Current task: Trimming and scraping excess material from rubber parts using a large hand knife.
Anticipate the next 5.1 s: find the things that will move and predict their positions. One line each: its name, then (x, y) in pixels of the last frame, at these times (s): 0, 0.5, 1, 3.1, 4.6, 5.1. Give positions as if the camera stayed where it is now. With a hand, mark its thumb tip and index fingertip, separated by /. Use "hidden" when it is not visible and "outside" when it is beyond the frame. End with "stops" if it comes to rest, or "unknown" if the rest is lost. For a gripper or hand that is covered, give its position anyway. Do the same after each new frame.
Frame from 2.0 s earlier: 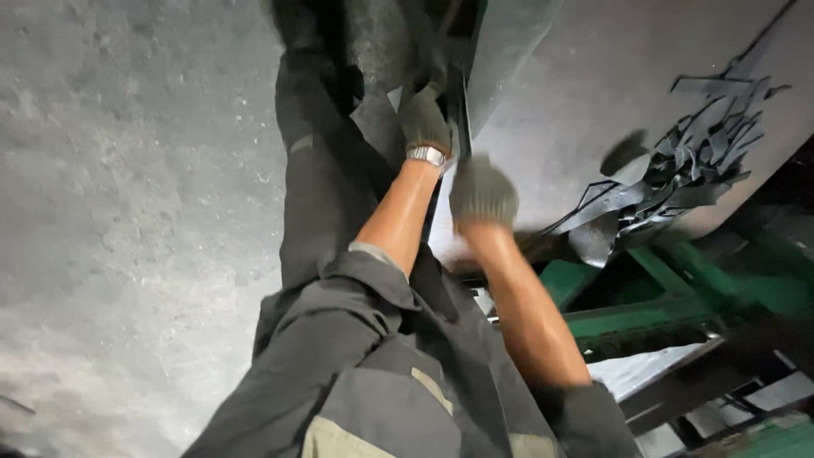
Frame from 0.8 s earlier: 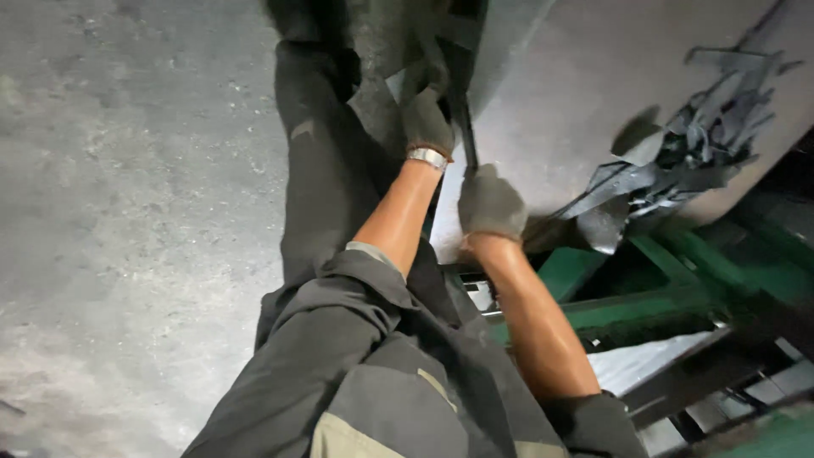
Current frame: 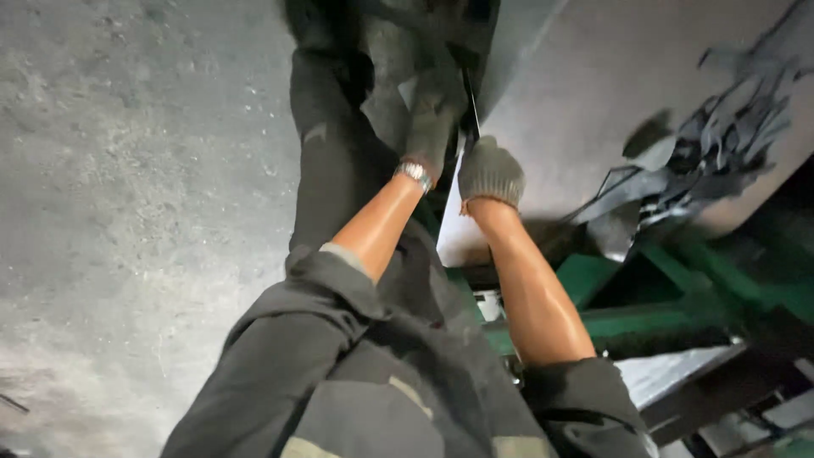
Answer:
long narrow rubber strip: (439, 57) (436, 51) (423, 66) hidden hidden hidden
left hand: (451, 91)/(449, 77) (454, 104)/(447, 90) (444, 108)/(428, 92) unknown
right hand: (473, 133)/(481, 148) (469, 155)/(478, 162) (452, 179)/(458, 175) unknown

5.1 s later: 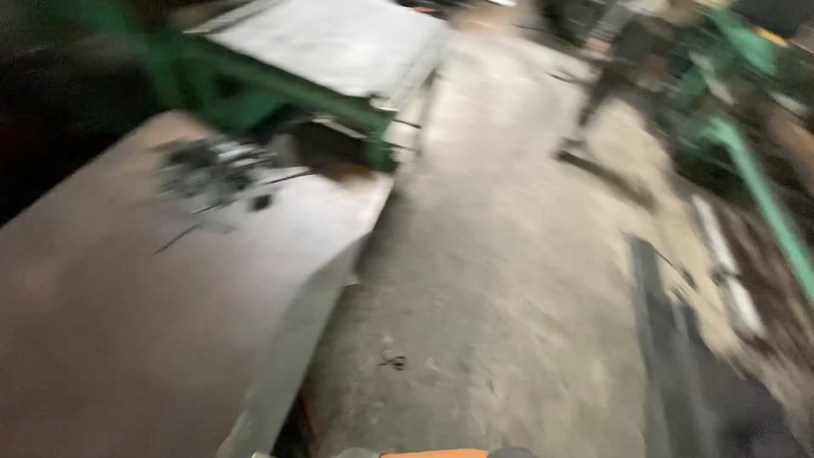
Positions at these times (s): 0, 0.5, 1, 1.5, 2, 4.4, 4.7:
large hand knife: hidden hidden (370, 286) (319, 206) (247, 160) hidden (267, 182)
curved dark rubber sheet: (282, 369) (282, 369) (299, 297) (290, 314) (304, 313) (291, 350) (295, 342)
right hand: outside (394, 352)/(402, 356) (374, 295)/(375, 293) (326, 208)/(323, 211) (250, 172)/(258, 164) unknown

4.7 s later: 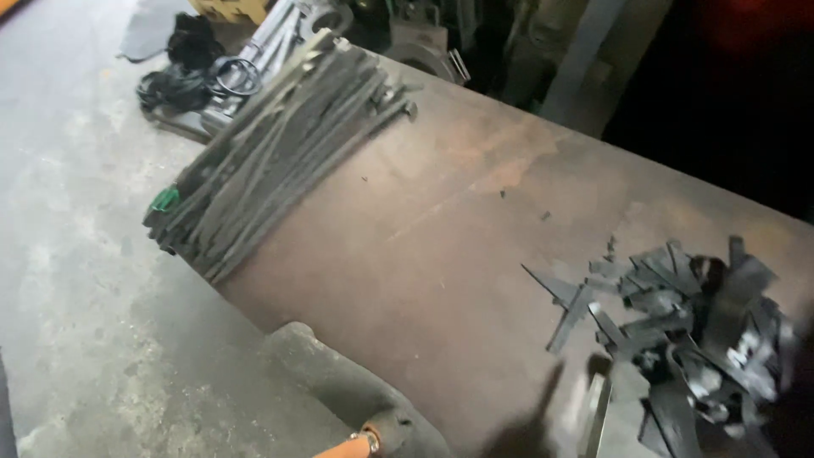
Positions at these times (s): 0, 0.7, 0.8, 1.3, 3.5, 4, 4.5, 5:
large hand knife: (594, 426) (600, 436) (600, 435) (622, 396) outside outside outside outside
curved dark rubber sheet: (369, 401) (384, 408) (384, 412) (388, 404) (370, 399) (371, 402) (366, 397) (364, 401)
left hand: (407, 423)/(405, 417) (416, 429)/(412, 427) (417, 429)/(413, 429) (428, 416)/(427, 408) (302, 360)/(309, 371) (300, 361)/(304, 368) (293, 355)/(298, 362) (300, 373)/(311, 376)
right hand: (537, 421)/(542, 409) outside/(591, 451) (608, 454)/(594, 449) (609, 423)/(625, 405) outside outside outside outside

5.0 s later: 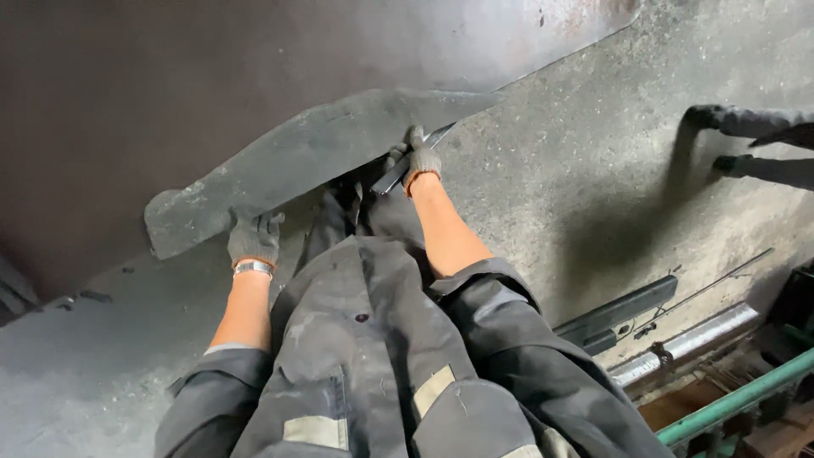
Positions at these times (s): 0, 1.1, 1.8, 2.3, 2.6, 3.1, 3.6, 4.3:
large hand knife: (416, 156) (413, 163) (418, 159) (434, 142) (431, 141) (437, 136) (434, 139) (437, 146)
left hand: (243, 210)/(254, 200) (253, 216)/(255, 217) (226, 220)/(245, 214) (224, 220)/(232, 216) (209, 225)/(225, 227) (190, 231)/(211, 232) (191, 233)/(206, 231) (305, 175)/(313, 173)
right hand: (419, 125)/(409, 134) (421, 128)/(413, 135) (427, 125)/(420, 136) (434, 111)/(425, 126) (435, 108)/(423, 125) (433, 112)/(431, 122) (437, 110)/(425, 125) (445, 115)/(435, 124)

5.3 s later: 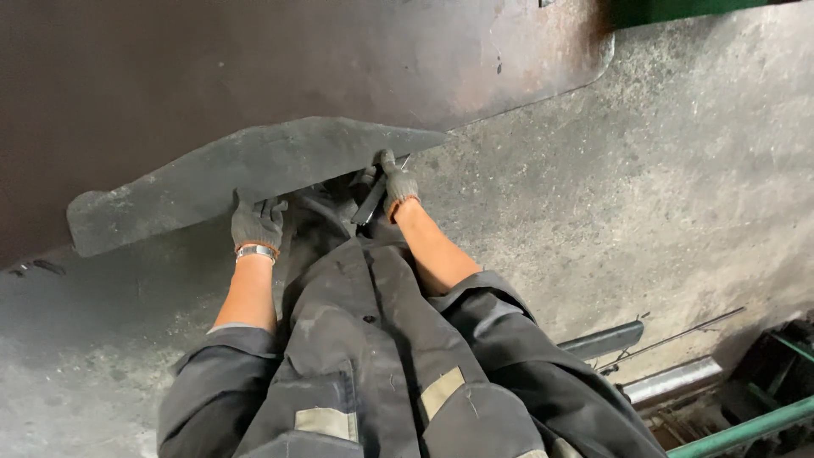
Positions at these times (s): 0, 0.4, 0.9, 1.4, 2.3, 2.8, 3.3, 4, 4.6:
large hand knife: (380, 190) (408, 186) (407, 181) (407, 180) (321, 150) (49, 270) (62, 272) (60, 272) (53, 280)
curved dark rubber sheet: (254, 163) (255, 166) (261, 162) (258, 163) (191, 208) (209, 208) (199, 218) stops
left hand: (245, 192)/(255, 191) (241, 193)/(262, 188) (244, 191)/(264, 187) (245, 188)/(265, 186) (121, 249)/(130, 237) (135, 222)/(133, 218) (110, 239)/(113, 233) (96, 243)/(101, 236) (110, 234)/(114, 227)
right hand: (386, 150)/(378, 160) (408, 149)/(399, 157) (409, 148)/(400, 152) (409, 148)/(400, 153) (326, 169)/(337, 164) (54, 277)/(68, 264) (66, 277)/(78, 262) (64, 276)/(72, 263) (62, 286)/(64, 272)

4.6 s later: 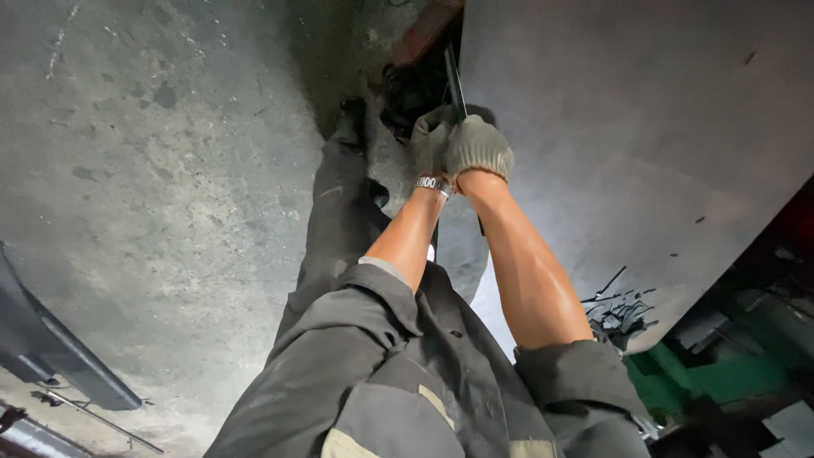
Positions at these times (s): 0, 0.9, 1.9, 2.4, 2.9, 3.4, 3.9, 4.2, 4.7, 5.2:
large hand knife: (460, 112) (455, 133) (458, 168) (454, 173) (464, 211) (464, 237) (459, 230) (452, 209) (456, 259) (453, 234)
long narrow rubber strip: hidden (438, 119) (439, 124) (422, 137) (436, 135) (413, 148) (437, 159) (427, 160) (405, 162) (433, 181)
left hand: (448, 109)/(449, 108) (435, 115)/(439, 109) (442, 141)/(442, 136) (422, 144)/(426, 138) (444, 161)/(444, 156) (424, 166)/(429, 163) (450, 189)/(446, 185) (438, 189)/(438, 186) (423, 189)/(435, 190) (447, 215)/(445, 209)
right hand: (455, 129)/(465, 133) (459, 161)/(465, 163) (458, 197)/(464, 197) (449, 198)/(457, 202) (460, 227)/(469, 229) (461, 249)/(468, 252) (455, 238)/(462, 242) (450, 234)/(457, 234) (455, 266)/(463, 270) (447, 255)/(454, 254)

